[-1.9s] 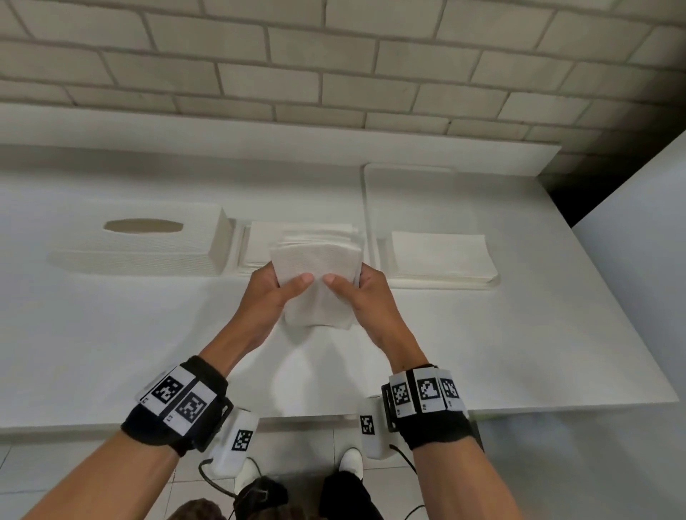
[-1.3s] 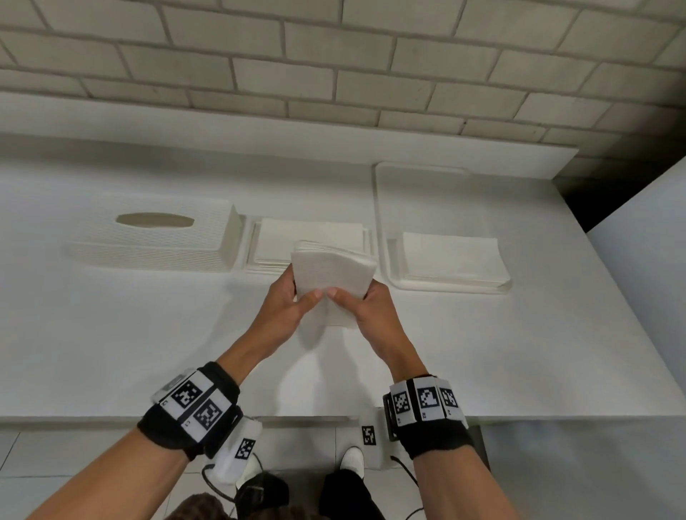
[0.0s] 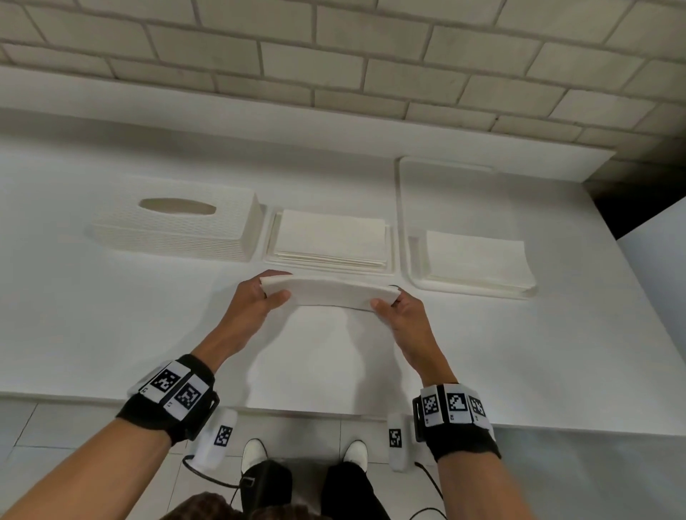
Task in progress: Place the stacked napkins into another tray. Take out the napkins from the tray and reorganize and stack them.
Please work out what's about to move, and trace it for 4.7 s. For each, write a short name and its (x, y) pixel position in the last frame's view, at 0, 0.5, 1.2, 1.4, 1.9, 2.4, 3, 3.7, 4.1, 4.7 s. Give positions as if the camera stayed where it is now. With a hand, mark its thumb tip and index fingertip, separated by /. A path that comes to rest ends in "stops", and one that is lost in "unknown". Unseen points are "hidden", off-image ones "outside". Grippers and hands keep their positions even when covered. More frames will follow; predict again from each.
stack of white napkins: (330, 292) (335, 277) (334, 230) stops
stack of white napkins: (477, 261) (477, 261) (477, 261) (477, 261) (477, 261) (476, 258) (486, 257) (536, 227) (439, 233) (323, 292)
left hand: (289, 294)/(293, 279) (288, 267)/(291, 260) (295, 227)/(283, 209) (293, 231)/(282, 214) (398, 214)/(402, 201) (436, 257)/(437, 248) (474, 241)/(447, 239) (516, 222)/(514, 219) (403, 218)/(404, 213) (275, 298)/(278, 270)
right hand: (373, 302)/(369, 291) (384, 281)/(381, 281) (378, 234)/(386, 225) (375, 242)/(385, 232) (500, 223)/(502, 216) (513, 266)/(520, 253) (514, 266)/(520, 253) (585, 240)/(549, 253) (530, 218)/(469, 232) (367, 307)/(360, 281)

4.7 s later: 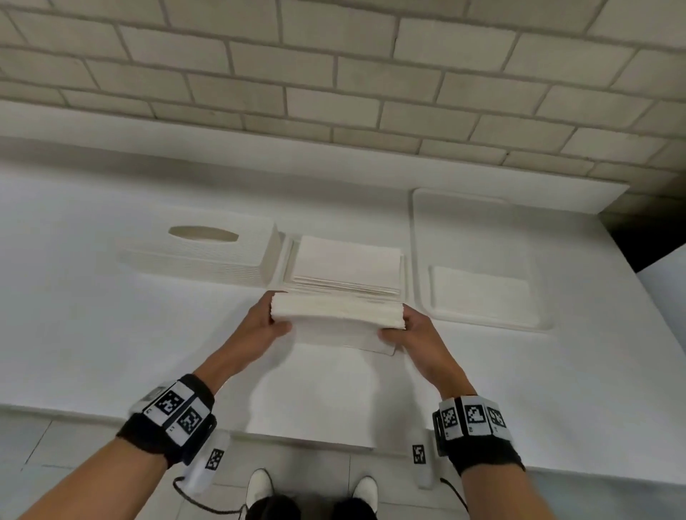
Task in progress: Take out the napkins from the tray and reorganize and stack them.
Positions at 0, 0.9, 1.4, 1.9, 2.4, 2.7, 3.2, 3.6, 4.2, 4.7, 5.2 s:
stack of white napkins: (338, 319) (341, 319) (356, 241) (351, 254) stops
stack of white napkins: (482, 295) (482, 295) (482, 295) (482, 295) (482, 295) (482, 295) (481, 294) (491, 284) (450, 270) (332, 310) (329, 317)
left hand: (291, 324)/(294, 297) (287, 318)/(291, 297) (309, 233)/(303, 228) (307, 250)/(300, 251) (307, 237)/(300, 233) (438, 264)/(439, 257) (448, 284)/(437, 282) (478, 271)/(458, 265) (413, 253)/(406, 242) (283, 305)/(287, 291) (280, 316)/(284, 302)
right hand: (380, 336)/(374, 309) (389, 343)/(384, 323) (401, 252)/(404, 246) (393, 263)/(398, 258) (422, 257)/(417, 272) (527, 283)/(521, 281) (512, 304)/(525, 292) (520, 293)/(527, 291) (497, 259)/(473, 264) (375, 314)/(368, 299) (378, 329)/(367, 312)

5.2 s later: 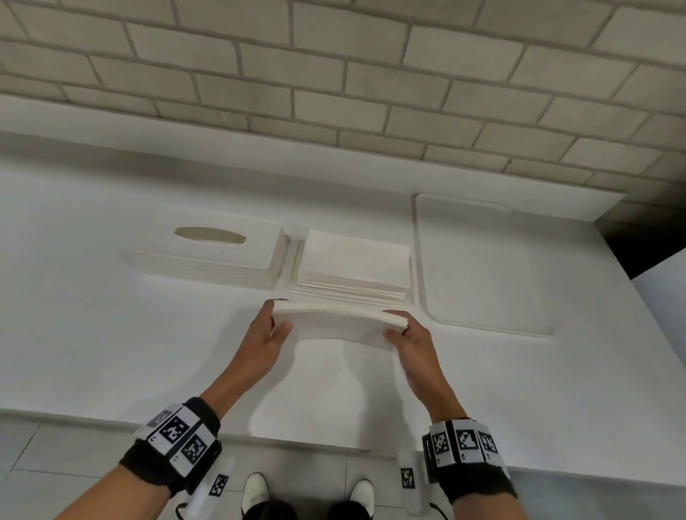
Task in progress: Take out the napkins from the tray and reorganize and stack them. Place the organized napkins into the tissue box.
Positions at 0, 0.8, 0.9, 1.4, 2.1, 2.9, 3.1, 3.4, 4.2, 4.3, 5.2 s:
stack of white napkins: (340, 321) (358, 274) (364, 253) (360, 249) (351, 253) (351, 253) (351, 253) (351, 253) hidden hidden hidden
white woven tissue box cover: (208, 246) (208, 246) (208, 246) (208, 246) (208, 246) (211, 237) (217, 192) (345, 184) (359, 262) (359, 262) (346, 281)
left hand: (289, 320)/(293, 305) (299, 271)/(301, 262) (309, 247)/(311, 240) (311, 245)/(313, 236) (280, 221)/(277, 212) (144, 233)/(144, 241) (144, 194)/(144, 198) (269, 177)/(261, 177) (307, 256)/(293, 252) (305, 258)/(292, 254) (282, 282)/(277, 276)
right hand: (387, 333)/(376, 316) (412, 285)/(413, 271) (414, 261)/(420, 250) (407, 255)/(412, 248) (409, 221)/(410, 217) (261, 233)/(279, 220) (278, 184)/(296, 172) (411, 186)/(415, 191) (413, 275)/(410, 266) (412, 272)/(411, 268) (410, 296)/(413, 285)

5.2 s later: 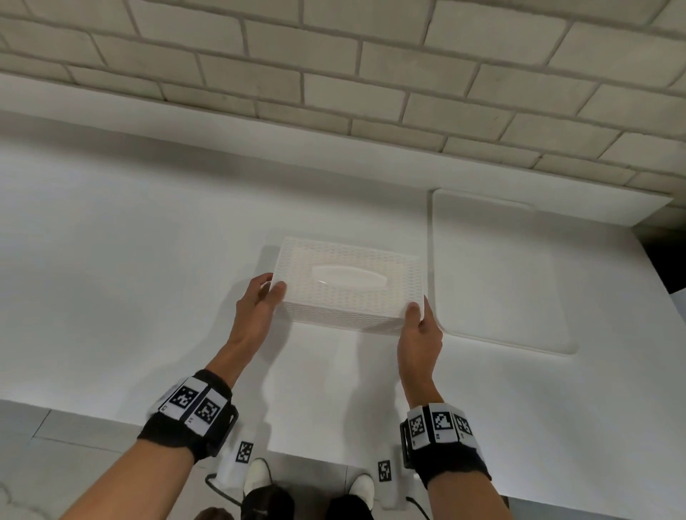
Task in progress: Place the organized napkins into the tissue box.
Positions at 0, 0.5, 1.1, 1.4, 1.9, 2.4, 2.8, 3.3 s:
left hand: (281, 283)/(277, 276) (293, 238)/(288, 238) (296, 241)/(286, 250) (331, 251)/(335, 244) (353, 276)/(350, 266) (345, 274)/(346, 269) (354, 271)/(352, 267) (276, 232)/(294, 249)
right hand: (417, 305)/(421, 292) (416, 257)/(411, 258) (414, 256)/(415, 264) (379, 262)/(369, 269) (363, 275)/(362, 267) (355, 272)/(355, 271) (353, 271)/(353, 268) (447, 262)/(417, 268)

